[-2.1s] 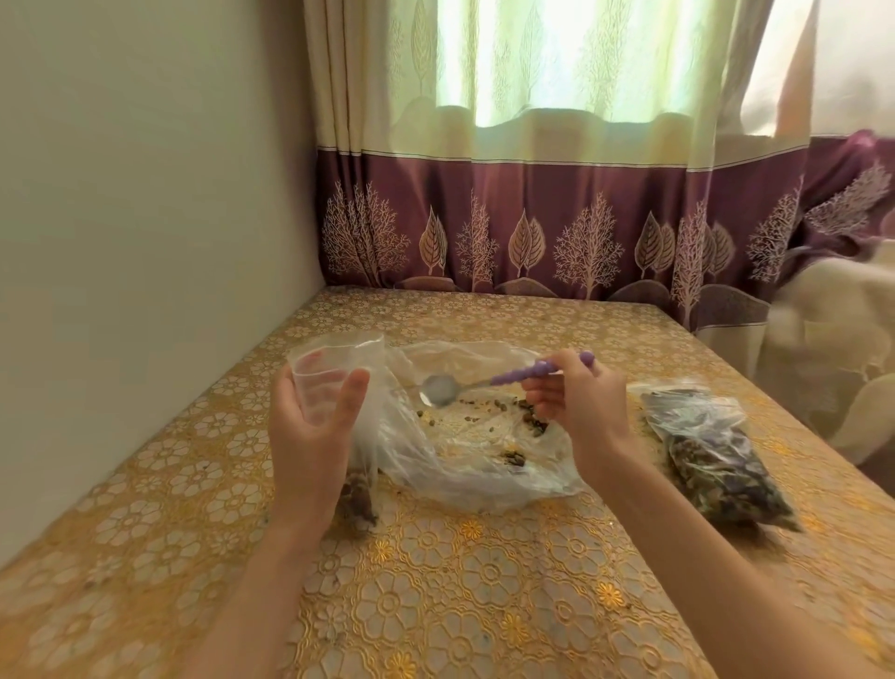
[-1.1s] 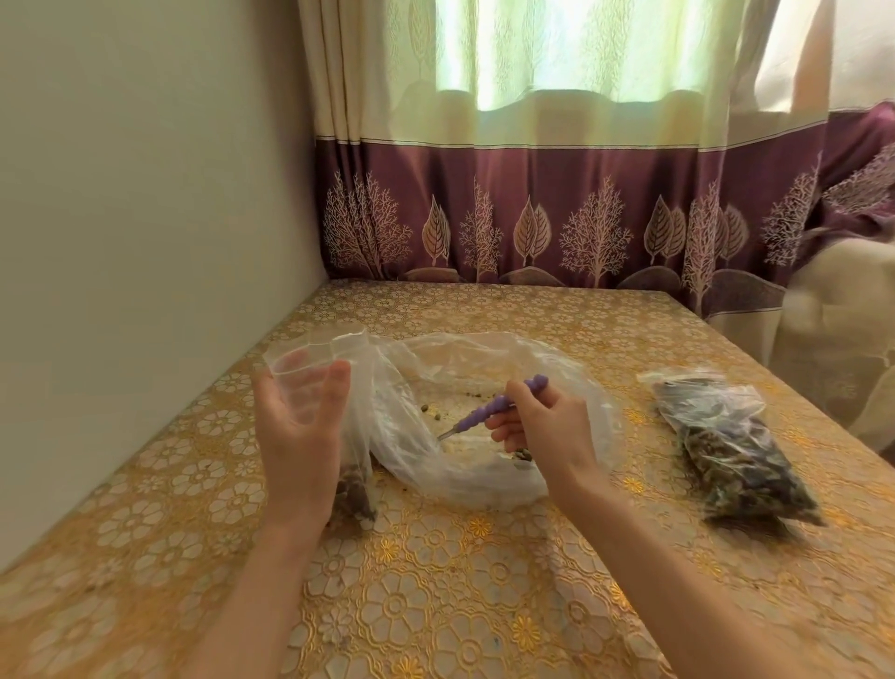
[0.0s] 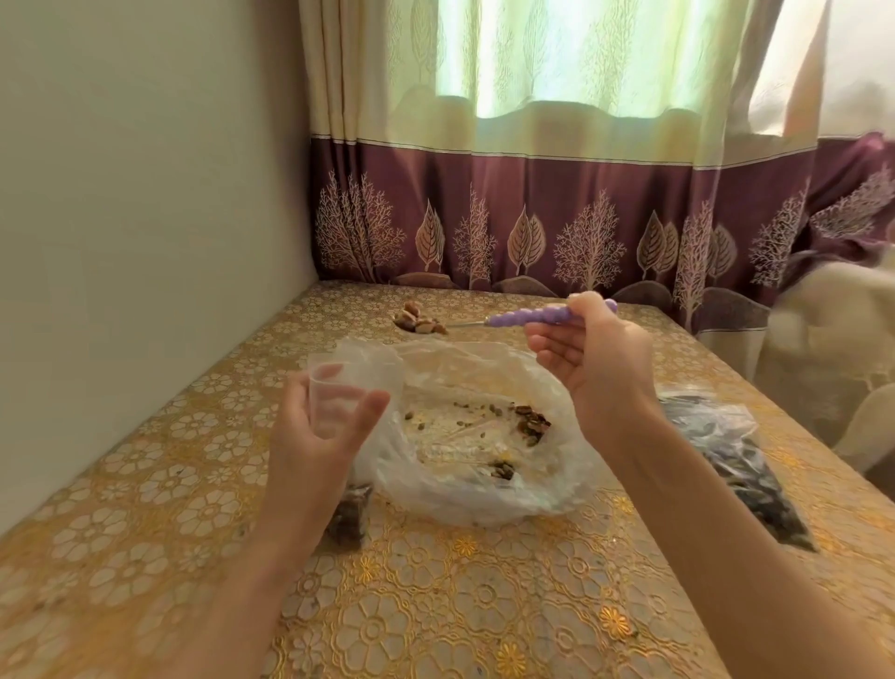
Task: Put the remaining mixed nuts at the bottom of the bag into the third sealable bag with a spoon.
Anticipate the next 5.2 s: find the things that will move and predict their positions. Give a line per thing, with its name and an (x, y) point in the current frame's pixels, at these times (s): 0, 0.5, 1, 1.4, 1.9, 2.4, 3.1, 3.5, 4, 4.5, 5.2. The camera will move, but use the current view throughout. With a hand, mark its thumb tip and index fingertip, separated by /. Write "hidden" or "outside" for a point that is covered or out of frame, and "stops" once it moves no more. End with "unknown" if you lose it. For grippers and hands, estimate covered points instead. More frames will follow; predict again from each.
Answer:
metal spoon with purple handle: (503, 319) (435, 341) (478, 349) (456, 399) (451, 422) (441, 437) (463, 416) (498, 365) (446, 359) (480, 382) (417, 392)
partly filled clear zip bag: (354, 438) (341, 447) (330, 437) (312, 437) (306, 434) (309, 437) (322, 444) (343, 441) (339, 449) (305, 427) (312, 393)
left hand: (387, 398)/(348, 360) (379, 389)/(329, 352) (362, 380)/(315, 350) (329, 369)/(296, 350) (321, 363)/(288, 351) (326, 367)/(296, 353) (343, 373)/(309, 354) (375, 390)/(343, 367) (372, 389)/(337, 368) (328, 350)/(305, 336) (342, 344)/(315, 323)
right hand: (560, 305)/(536, 316) (492, 325)/(465, 330) (536, 336)/(509, 346) (487, 376)/(468, 393) (489, 387)/(466, 414) (469, 417)/(456, 438) (498, 411)/(474, 426) (545, 361)/(522, 370) (502, 354)/(480, 352) (511, 343)/(487, 375) (449, 392)/(428, 393)

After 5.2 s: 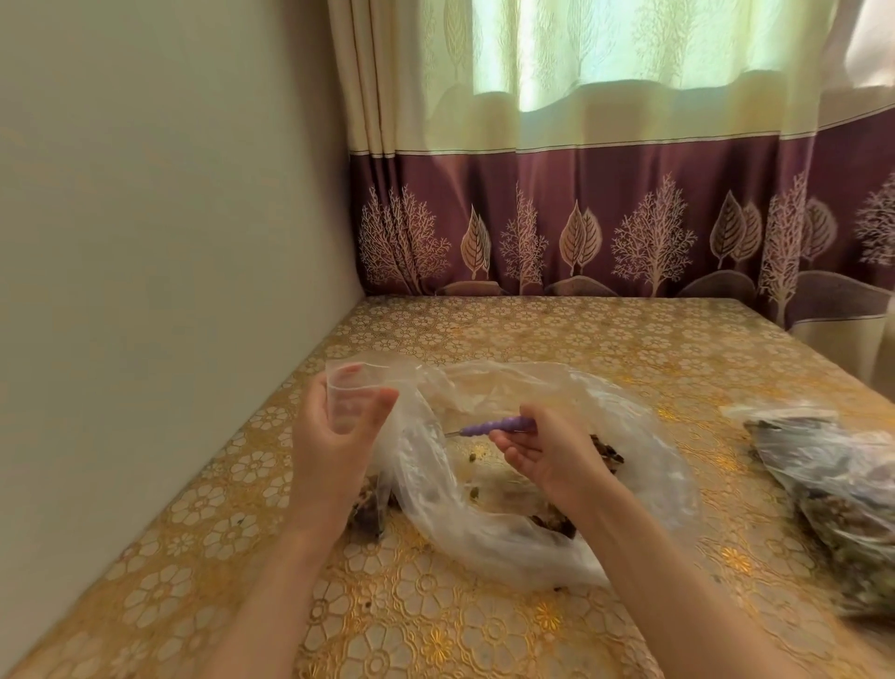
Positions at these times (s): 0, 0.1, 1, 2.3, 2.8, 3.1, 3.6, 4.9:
metal spoon with purple handle: (478, 428) (484, 424) (469, 364) (476, 423) (485, 419) (511, 401) (496, 351) (540, 453)
left hand: (396, 395)/(365, 363) (401, 399)/(367, 365) (422, 414)/(380, 380) (395, 405)/(353, 367) (398, 407)/(354, 367) (402, 409)/(358, 365) (412, 415)/(362, 371) (391, 399)/(349, 372)
right hand: (512, 424)/(492, 434) (521, 420)/(504, 432) (521, 330)/(498, 360) (498, 385)/(472, 421) (520, 403)/(504, 416) (545, 388)/(527, 399) (554, 319)/(526, 348) (573, 389)/(555, 437)

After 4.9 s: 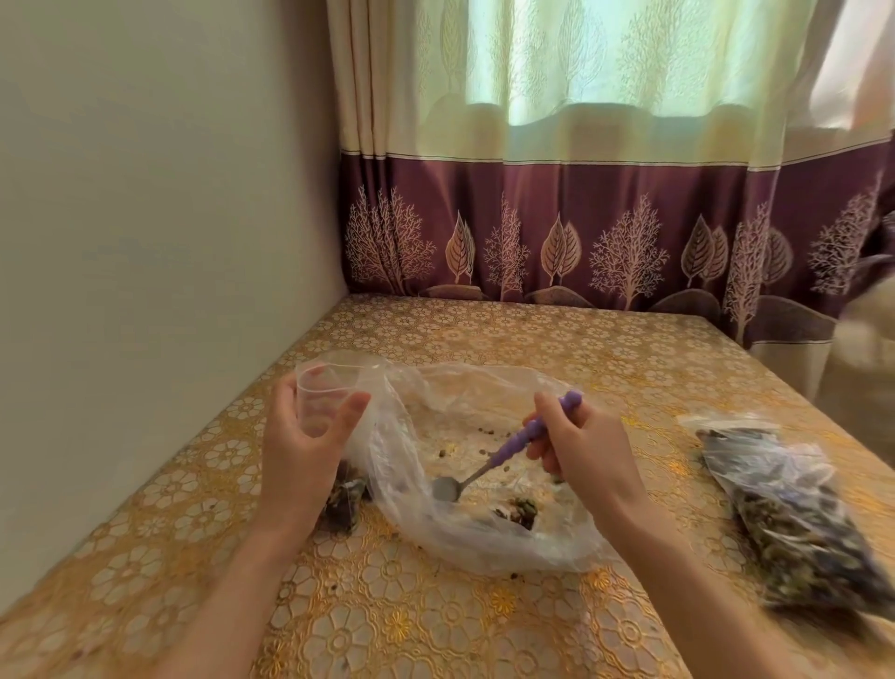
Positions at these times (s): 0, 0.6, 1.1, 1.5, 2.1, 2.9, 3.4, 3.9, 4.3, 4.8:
metal spoon with purple handle: (506, 449) (456, 470) (499, 443) (513, 362) (486, 340) (438, 407) (440, 421) (496, 364) (434, 352) (497, 334)
left hand: (367, 392)/(329, 365) (365, 389)/(327, 364) (362, 392)/(327, 365) (375, 400)/(339, 364) (372, 402)/(341, 364) (348, 392)/(327, 371) (359, 401)/(338, 372) (372, 404)/(340, 369) stops
right hand: (540, 391)/(520, 435) (483, 450)/(465, 482) (541, 418)/(517, 445) (571, 337)/(544, 364) (545, 314)/(510, 343) (464, 379)/(435, 409) (477, 415)/(447, 426) (548, 341)/(518, 363) (481, 324)/(456, 353) (551, 296)/(527, 327)

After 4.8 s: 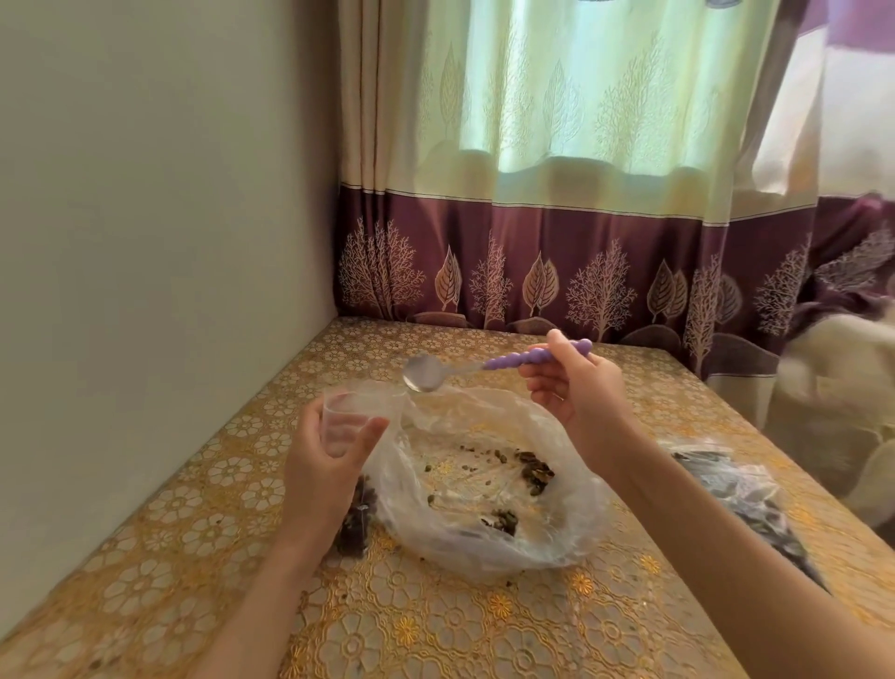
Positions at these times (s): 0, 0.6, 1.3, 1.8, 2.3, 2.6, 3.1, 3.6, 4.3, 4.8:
metal spoon with purple handle: (498, 363) (559, 441) (541, 449) (545, 461) (520, 479) (482, 481) (502, 459) (495, 355) (487, 349) (539, 439)
right hand: (545, 331)/(525, 357) (577, 376)/(570, 415) (576, 397)/(561, 428) (562, 401)/(559, 435) (535, 417)/(534, 450) (502, 433)/(496, 461) (543, 417)/(535, 438) (545, 319)/(525, 349) (536, 307)/(510, 338) (577, 389)/(559, 425)

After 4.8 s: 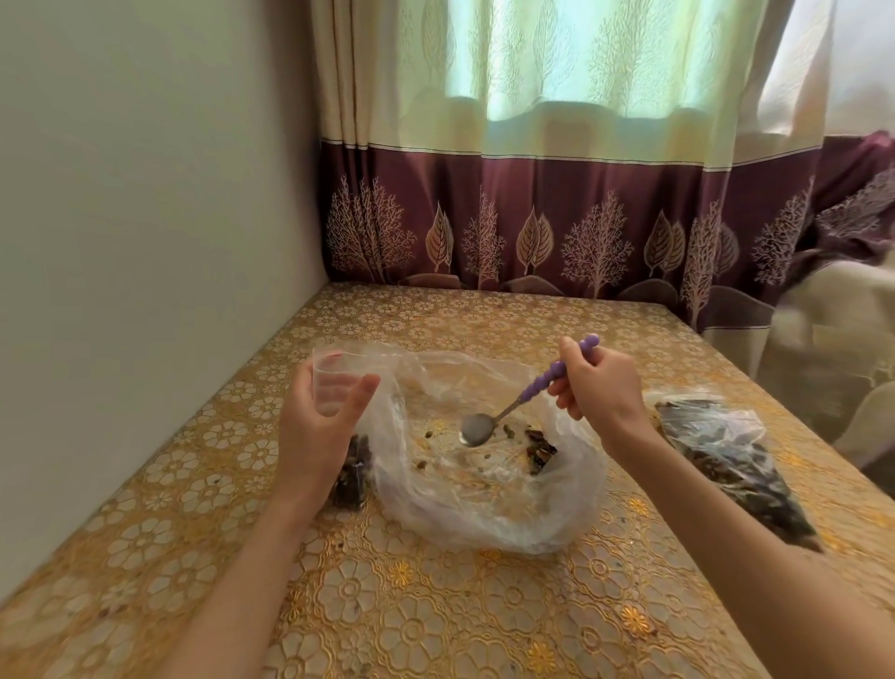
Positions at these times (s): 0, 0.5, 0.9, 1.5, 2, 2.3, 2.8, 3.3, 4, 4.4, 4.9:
metal spoon with purple handle: (529, 392) (478, 412) (461, 419) (426, 438) (468, 408) (483, 346) (404, 332) (465, 371) (418, 390) (425, 393) (474, 359)
partly filled clear zip bag: (351, 427) (345, 428) (316, 424) (320, 426) (321, 426) (327, 428) (326, 428) (326, 428) (334, 423) (330, 424) (326, 428)
left hand: (374, 376)/(344, 351) (366, 369)/(341, 349) (329, 359)/(311, 348) (331, 360)/(314, 350) (333, 361)/(315, 348) (351, 367)/(327, 350) stops
right hand: (566, 341)/(549, 377) (510, 359)/(495, 398) (491, 364)/(476, 406) (451, 423)/(433, 442) (501, 400)/(482, 412) (534, 324)/(502, 349) (448, 304)/(426, 329) (487, 340)/(472, 365) (447, 366)/(416, 392) (456, 388)/(432, 397) (513, 341)/(487, 364)

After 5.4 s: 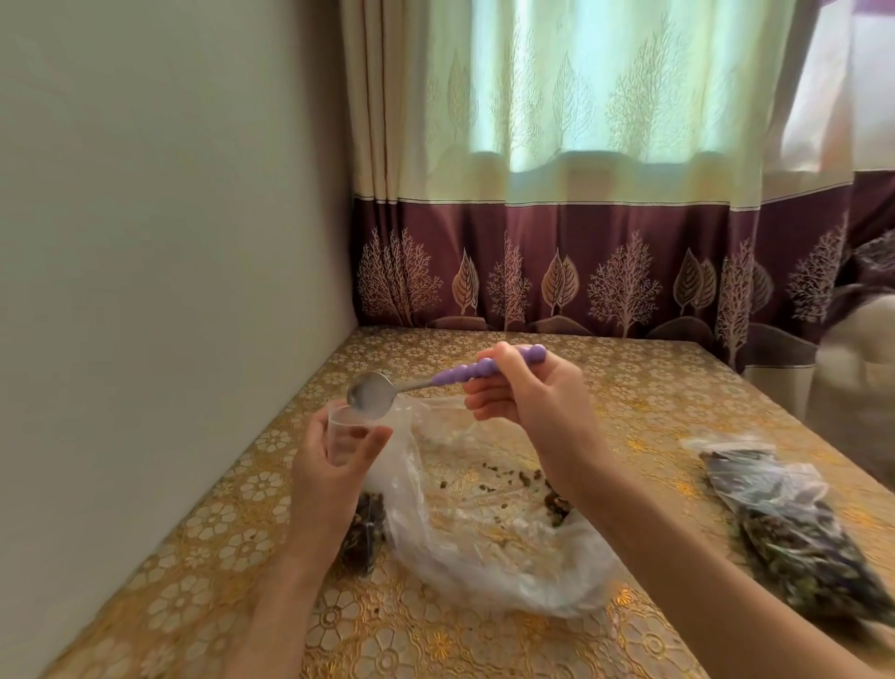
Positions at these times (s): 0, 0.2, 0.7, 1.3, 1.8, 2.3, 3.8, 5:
metal spoon with purple handle: (447, 377) (468, 368) (661, 494) (742, 560) (748, 466) (695, 516) (696, 477) (660, 486)
partly filled clear zip bag: (362, 486) (361, 485) (386, 482) (473, 494) (533, 479) (540, 487) (531, 512) (521, 510)
large translucent plastic bag: (503, 505) (503, 505) (503, 505) (529, 497) (575, 503) stops
left hand: (391, 435)/(359, 400) (391, 434)/(358, 402) (410, 418)/(386, 399) (504, 439)/(469, 400) (571, 421)/(524, 384) (573, 428)/(535, 400) (583, 492)/(536, 430) (572, 475)/(521, 425)
right hand: (498, 341)/(469, 374) (523, 330)/(496, 363) (614, 380)/(623, 420) (643, 491)/(649, 481) (734, 371)/(738, 401) (725, 474)/(688, 511) (729, 460)/(703, 480) (694, 454)/(659, 487)

